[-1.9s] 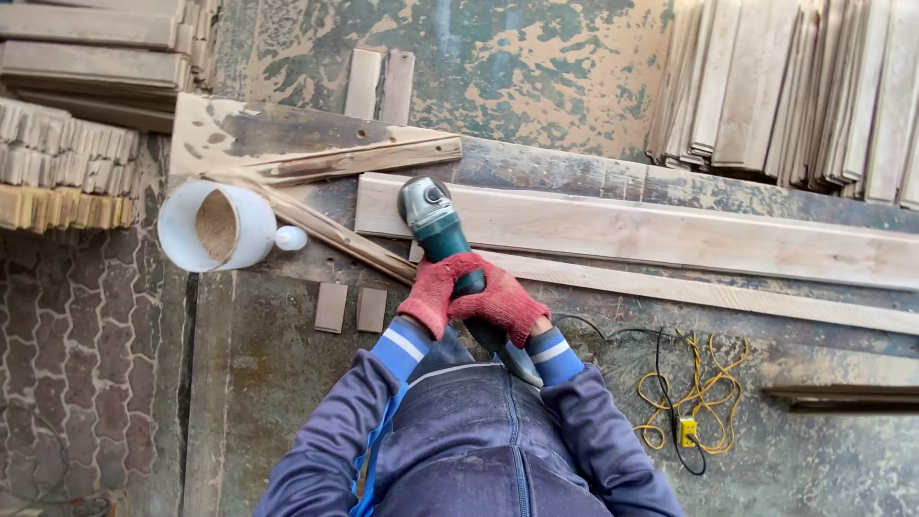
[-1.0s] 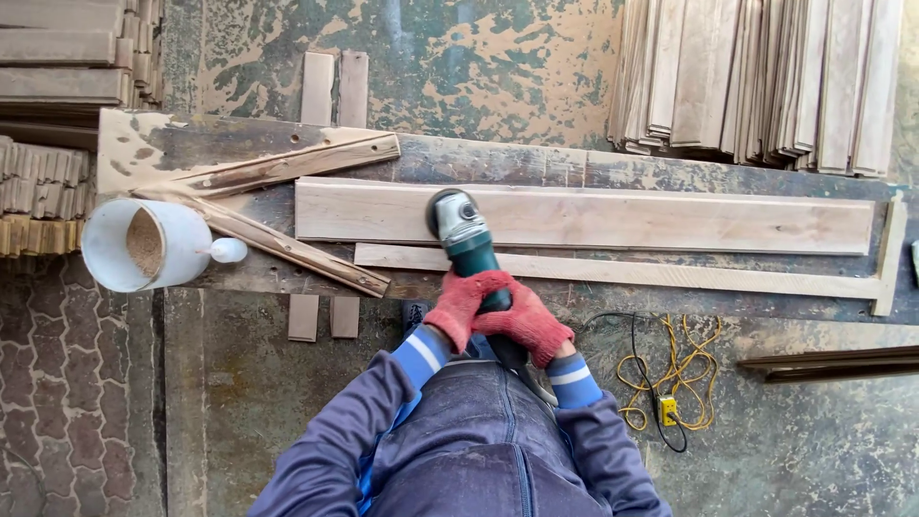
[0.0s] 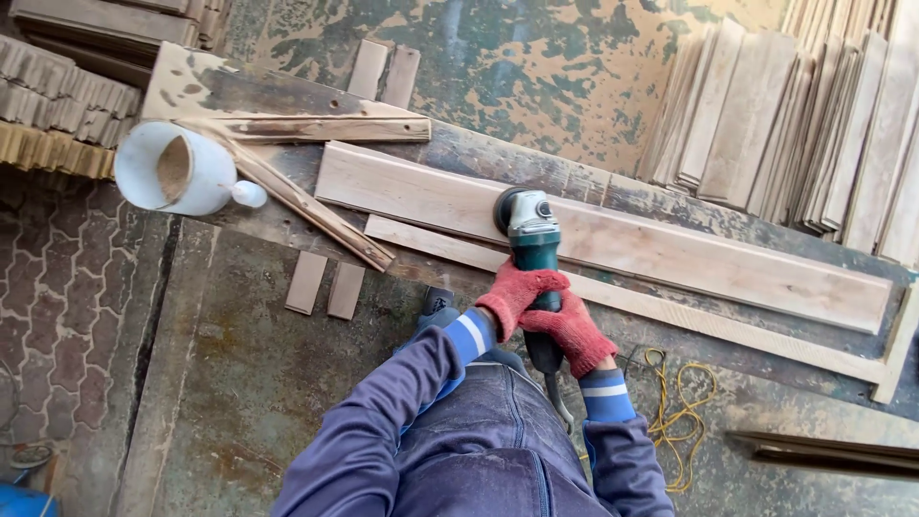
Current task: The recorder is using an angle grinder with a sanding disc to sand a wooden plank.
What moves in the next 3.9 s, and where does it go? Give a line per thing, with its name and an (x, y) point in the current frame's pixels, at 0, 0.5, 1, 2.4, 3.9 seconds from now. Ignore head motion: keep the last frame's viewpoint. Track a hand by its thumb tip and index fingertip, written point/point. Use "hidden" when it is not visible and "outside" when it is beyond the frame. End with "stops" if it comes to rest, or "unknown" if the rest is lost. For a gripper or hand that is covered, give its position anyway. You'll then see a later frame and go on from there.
teal angle grinder: (536, 267) (475, 261) (638, 305) (629, 307) (605, 296)
left hand: (566, 278)/(543, 260) (505, 264)/(476, 259) (663, 326)/(636, 300) (657, 326)/(631, 304) (640, 312)/(614, 289)
right hand: (515, 325)/(530, 301) (458, 316)/(472, 283) (611, 355)/(623, 338) (596, 358)/(608, 344) (578, 340)/(592, 326)

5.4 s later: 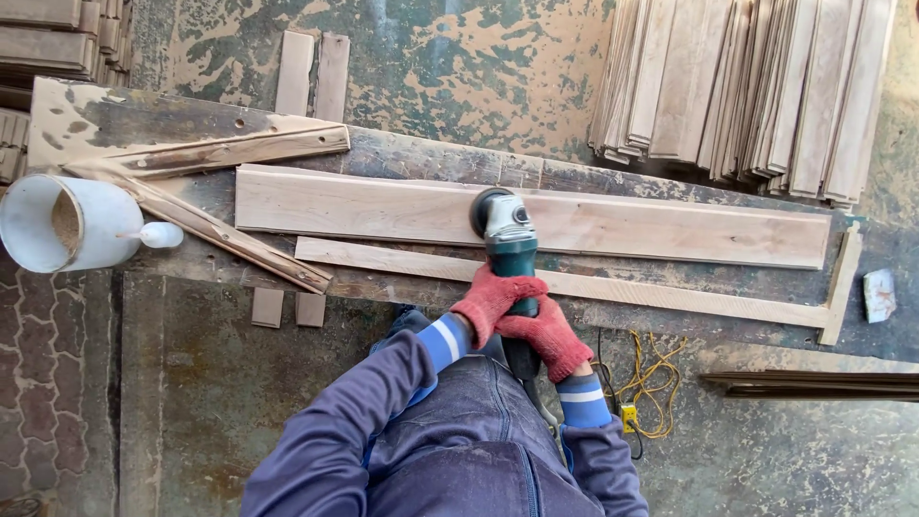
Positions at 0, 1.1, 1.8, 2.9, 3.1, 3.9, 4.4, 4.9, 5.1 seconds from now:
teal angle grinder: (513, 270) (571, 275) (540, 285) (458, 259) (466, 252) (470, 256) (506, 254) (514, 272) (511, 272)
left hand: (548, 286)/(525, 267) (594, 296)/(574, 269) (576, 300)/(551, 279) (489, 261)/(468, 253) (496, 252)/(473, 243) (507, 260)/(483, 248) (530, 261)/(512, 245) (546, 285)/(524, 267) (538, 286)/(516, 270)
right hand: (494, 329)/(508, 307) (539, 325)/(550, 310) (513, 337)/(526, 322) (448, 320)/(460, 295) (454, 312)/(465, 288) (455, 318)/(467, 297) (490, 311)/(503, 292) (497, 329)/(508, 307) (496, 331)/(507, 310)

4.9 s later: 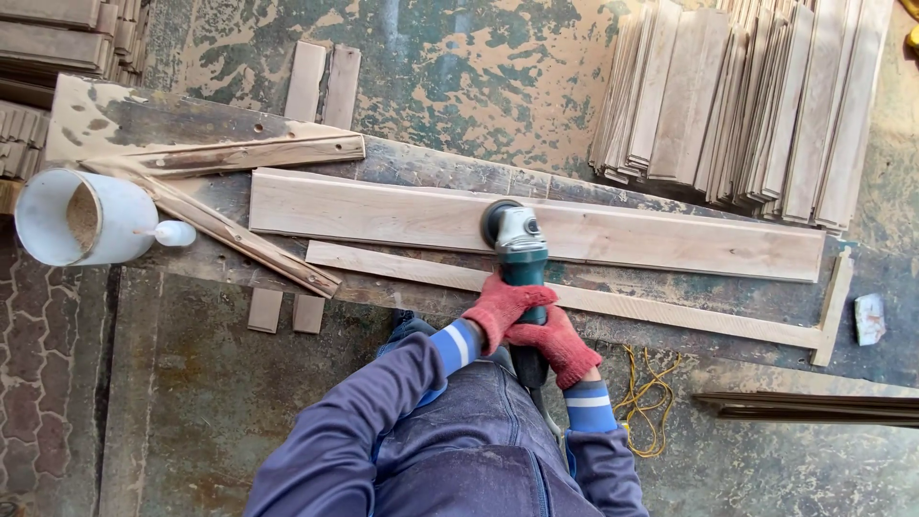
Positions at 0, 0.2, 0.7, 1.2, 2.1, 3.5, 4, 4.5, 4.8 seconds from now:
teal angle grinder: (523, 280) (519, 280) (523, 269) (401, 252) (517, 262) (698, 469) outside outside outside
long wide wooden plank: (538, 230) (538, 230) (538, 230) (538, 230) (538, 230) (548, 234) (602, 201) (792, 46) outside
left hand: (554, 294)/(532, 275) (546, 294)/(523, 278) (552, 288)/(534, 265) (427, 246)/(410, 246) (542, 274)/(522, 256) (572, 266)/(605, 182) (645, 208)/(637, 192) outside/(851, 6) outside
right hand: (504, 336)/(515, 315) (504, 338)/(514, 318) (495, 325)/(505, 309) (396, 309)/(410, 285) (491, 317)/(503, 302) (653, 506)/(667, 450) outside/(726, 495) outside/(765, 504) outside/(757, 496)

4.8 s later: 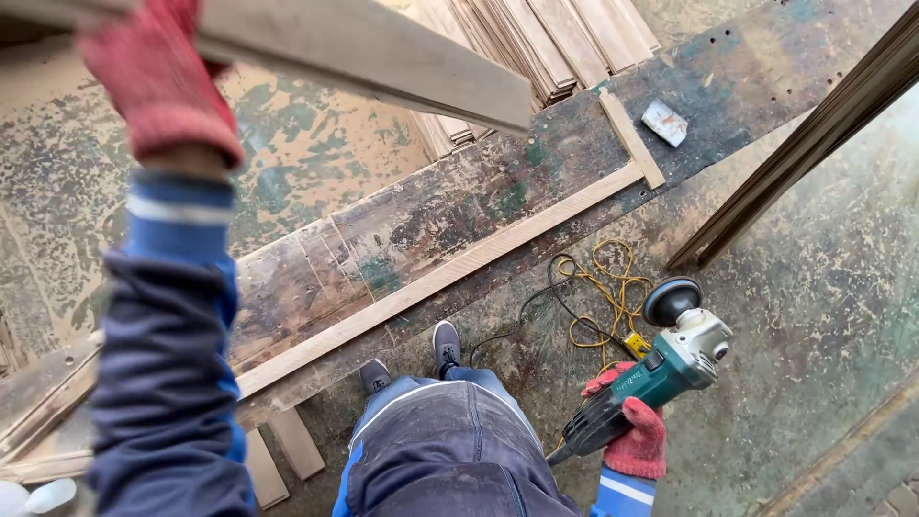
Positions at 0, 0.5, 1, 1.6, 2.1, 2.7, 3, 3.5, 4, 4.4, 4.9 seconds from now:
teal angle grinder: (649, 376) (635, 356) (624, 338) (554, 360) (477, 335) (204, 402) (203, 397) (236, 381) (185, 396) (149, 409) (195, 390)
long wide wooden plank: (244, 29) (304, 279) (365, 267) (295, 306) (294, 296) stops
left hand: (90, 20)/(145, 6) (365, 262)/(367, 270) (377, 267)/(402, 279) (350, 276)/(324, 253) (391, 332)/(355, 282) (204, 411)/(221, 395) (223, 400)/(239, 373) (271, 379)/(276, 352) (207, 389)/(219, 370) (165, 389)/(180, 386) (234, 381)/(237, 360)
right hand: (630, 409)/(622, 367) (620, 392)/(608, 349) (610, 376)/(595, 336) (542, 404)/(532, 363) (472, 374)/(463, 338) (235, 468)/(237, 447) (200, 474)/(216, 436) (212, 463)/(230, 424) (174, 466)/(190, 428) (143, 475)/(161, 436) (171, 472)/(195, 433)

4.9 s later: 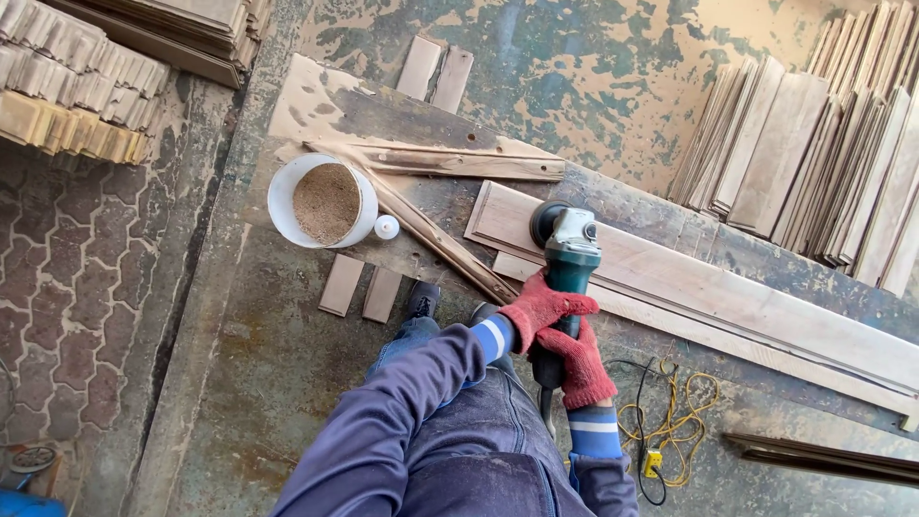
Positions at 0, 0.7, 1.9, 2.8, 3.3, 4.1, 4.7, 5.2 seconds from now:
teal angle grinder: (564, 283) (597, 302) (505, 273) (584, 308) (541, 290) (528, 274) (530, 275) (611, 293)
left hand: (597, 307)/(575, 280) (620, 324)/(600, 298) (530, 284)/(509, 269) (604, 315)/(590, 309) (565, 311)/(545, 287) (554, 283)/(537, 271) (564, 291)/(544, 281) (633, 317)/(609, 291)
right hand: (534, 337)/(549, 318) (571, 349)/(583, 330) (484, 333)/(500, 307) (553, 360)/(568, 338) (519, 349)/(533, 325) (515, 329)/(527, 307) (509, 336)/(522, 314) (575, 330)/(586, 321)

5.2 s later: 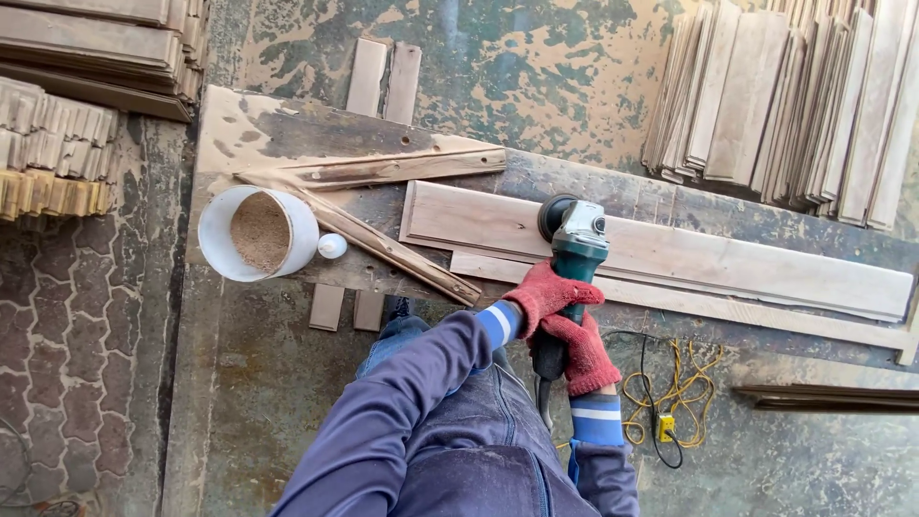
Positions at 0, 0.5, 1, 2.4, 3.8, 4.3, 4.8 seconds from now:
teal angle grinder: (570, 276) (462, 267) (457, 266) (552, 285) (574, 288) (454, 282) (554, 297)
left hand: (597, 297)/(573, 273) (482, 281)/(477, 282) (487, 280)/(476, 270) (588, 302)/(569, 277) (600, 311)/(582, 282) (483, 287)/(466, 274) (585, 317)/(565, 289)
right hand: (535, 322)/(548, 309) (452, 332)/(464, 307) (447, 335)/(456, 312) (520, 332)/(529, 316) (539, 336)/(550, 323) (447, 343)/(459, 319) (518, 349)/(528, 333)

